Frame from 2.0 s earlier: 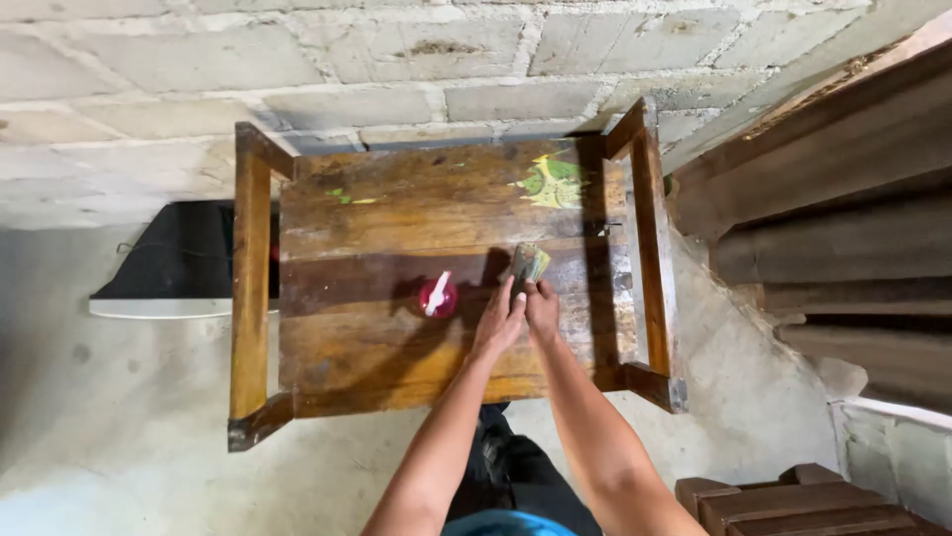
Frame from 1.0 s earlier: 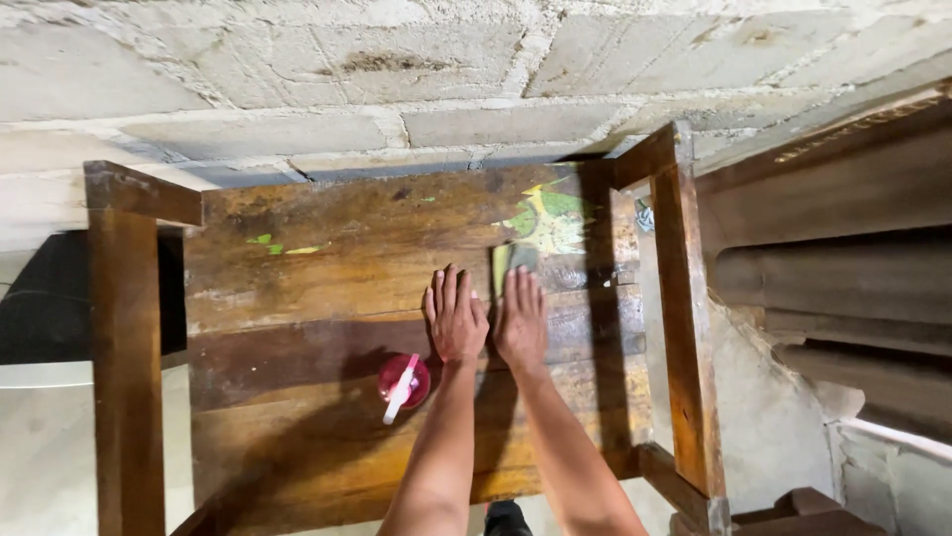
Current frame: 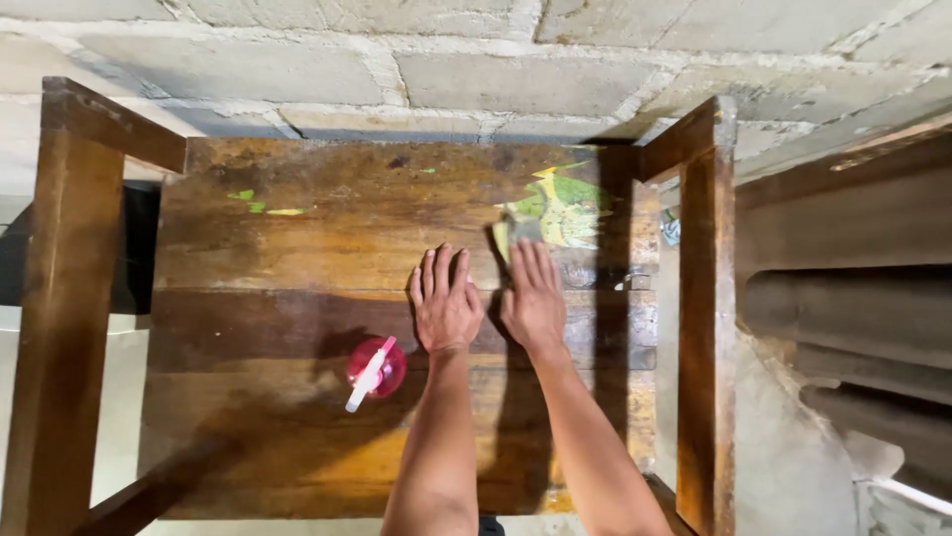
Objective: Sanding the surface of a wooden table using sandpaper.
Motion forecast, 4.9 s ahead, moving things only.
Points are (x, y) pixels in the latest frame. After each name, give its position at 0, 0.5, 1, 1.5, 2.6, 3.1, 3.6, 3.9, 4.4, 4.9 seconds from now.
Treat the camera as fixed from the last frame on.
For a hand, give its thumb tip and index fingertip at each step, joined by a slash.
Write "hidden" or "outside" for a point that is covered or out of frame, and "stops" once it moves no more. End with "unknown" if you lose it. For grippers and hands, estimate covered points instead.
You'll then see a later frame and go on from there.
folded grey and yellow-green sandpaper: (519, 240) (531, 235) (539, 222) (544, 219) (539, 209) (489, 176) (491, 209) (493, 228) (516, 211) (546, 220)
right hand: (512, 291)/(517, 244) (520, 284)/(526, 239) (524, 268)/(534, 228) (525, 254)/(539, 218) (515, 245)/(534, 214) (482, 223)/(485, 183) (485, 253)/(487, 216) (487, 276)/(491, 239) (501, 258)/(508, 220) (523, 256)/(539, 225)

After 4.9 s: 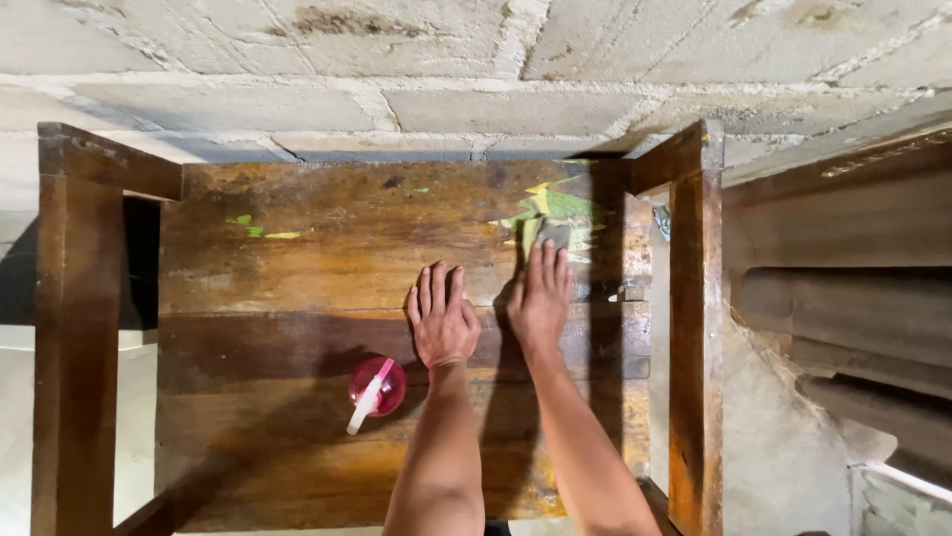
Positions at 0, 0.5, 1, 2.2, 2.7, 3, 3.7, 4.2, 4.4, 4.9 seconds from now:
folded grey and yellow-green sandpaper: (546, 238) (581, 239) (607, 265) (635, 263) (513, 259) (511, 279) (485, 231) (540, 176) (590, 196) (606, 201)
left hand: (461, 298)/(458, 268) (460, 299)/(457, 268) (461, 298)/(458, 268) (463, 295)/(459, 266) (462, 294)/(457, 264) (465, 290)/(457, 263) (518, 265)/(499, 225) (565, 217)/(558, 175) (582, 254)/(575, 247) (602, 248)/(622, 217)
right hand: (524, 274)/(539, 243) (560, 270)/(580, 240) (587, 297)/(604, 268) (610, 294)/(632, 266) (499, 296)/(513, 260) (583, 292)/(599, 264) (569, 295)/(591, 266) stops

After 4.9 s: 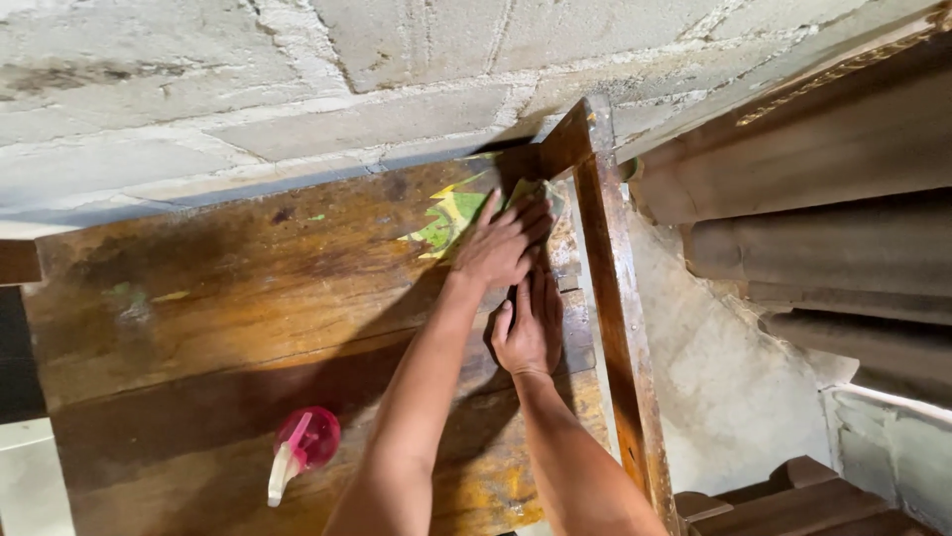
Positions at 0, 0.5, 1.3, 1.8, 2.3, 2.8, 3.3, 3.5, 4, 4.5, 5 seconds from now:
folded grey and yellow-green sandpaper: (530, 203) (496, 174) (485, 176) (479, 180) (458, 180) (485, 173) (465, 184) (494, 176) (454, 186) (524, 207) (470, 195)
left hand: (533, 252)/(550, 215) (530, 211)/(515, 180) (517, 220)/(502, 180) (509, 221)/(492, 179) (494, 219)/(480, 173) (510, 223)/(506, 176) (504, 224)/(482, 179) (520, 221)/(512, 181) (492, 216)/(473, 176) (532, 263)/(523, 246) (502, 237)/(488, 193)

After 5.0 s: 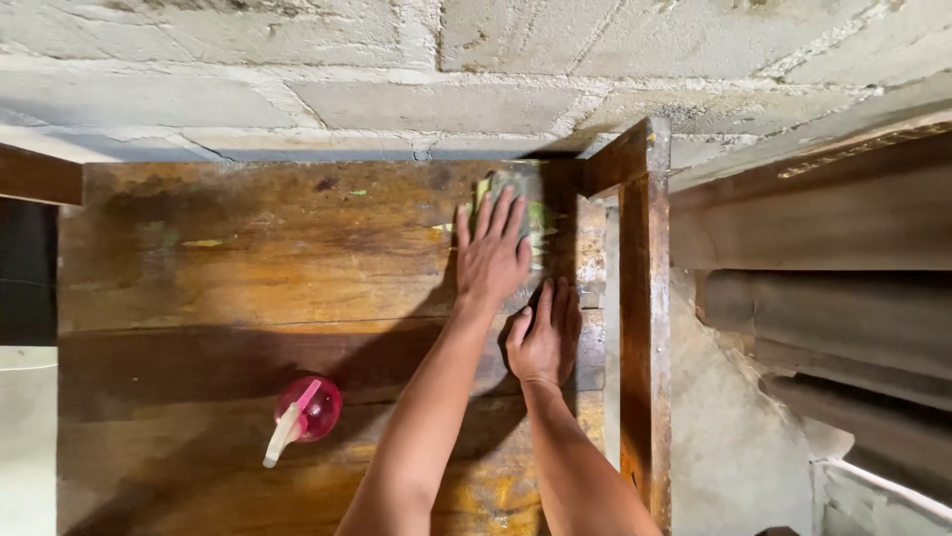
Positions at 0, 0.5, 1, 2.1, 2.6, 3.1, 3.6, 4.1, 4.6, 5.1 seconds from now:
folded grey and yellow-green sandpaper: (501, 194) (527, 191) (520, 226) (492, 221) (469, 232) (445, 233) (430, 221) (481, 227) (508, 252) (466, 271)
left hand: (525, 239)/(519, 194) (545, 243)/(548, 211) (535, 275)/(543, 241) (518, 269)/(520, 231) (501, 273)/(489, 234) (484, 266)/(465, 228) (467, 249)/(446, 213) (501, 263)/(504, 229) (515, 297)/(529, 263) (484, 306)/(478, 265)

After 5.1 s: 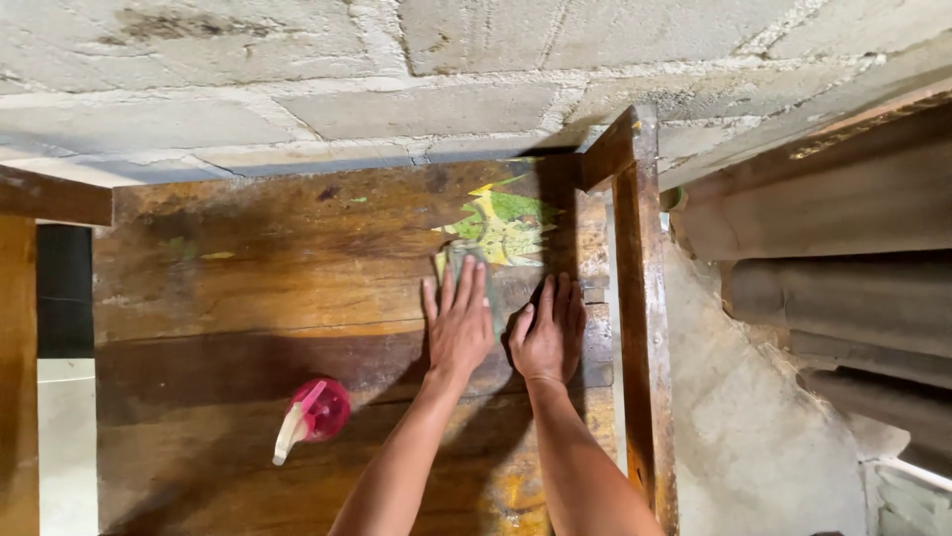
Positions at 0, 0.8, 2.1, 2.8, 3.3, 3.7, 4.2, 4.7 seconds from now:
folded grey and yellow-green sandpaper: (464, 270) (504, 272) (498, 285) (562, 246) (529, 274) (438, 276) (462, 251) (514, 273)
left hand: (483, 303)/(476, 263) (420, 312)/(401, 278) (423, 318)/(404, 283) stops
right hand: (529, 307)/(553, 275) (532, 308)/(553, 276) (494, 316)/(497, 282) (540, 277)/(570, 244) (517, 312)/(535, 276) (443, 325)/(443, 279) (453, 296)/(460, 248) (503, 309)/(517, 269)

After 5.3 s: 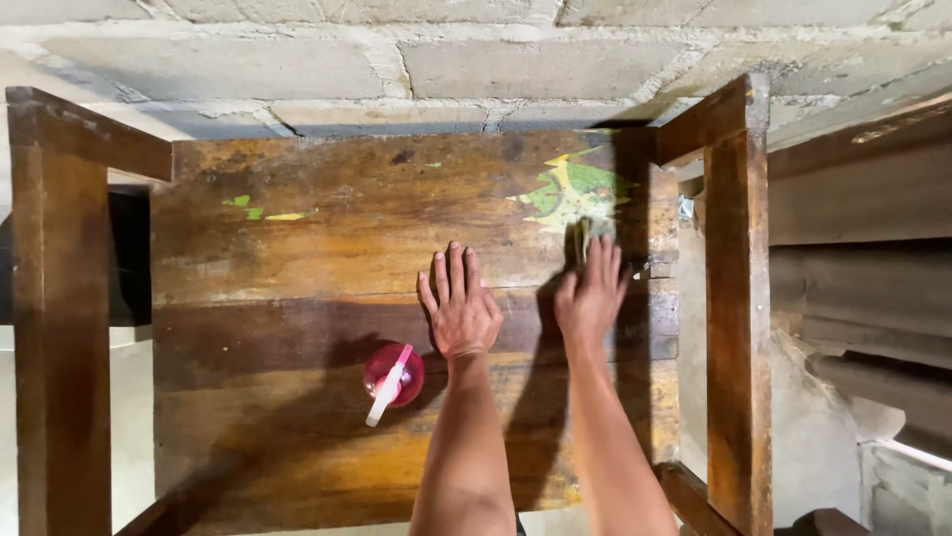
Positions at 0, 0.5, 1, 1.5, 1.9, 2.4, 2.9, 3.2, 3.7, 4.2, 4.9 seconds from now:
folded grey and yellow-green sandpaper: (593, 240) (584, 270) (511, 252) (577, 227) (525, 275) (524, 243) (589, 251) (497, 258) (585, 227) (585, 274) (571, 267)
right hand: (578, 278)/(599, 238) (562, 309)/(571, 265) (507, 294)/(515, 249) (563, 258)/(581, 219) (529, 314)/(526, 273) (525, 282)/(528, 239) (577, 294)/(590, 250) (507, 291)/(504, 253) (570, 261)/(589, 223) (575, 311)/(583, 273) (559, 298)/(564, 262)

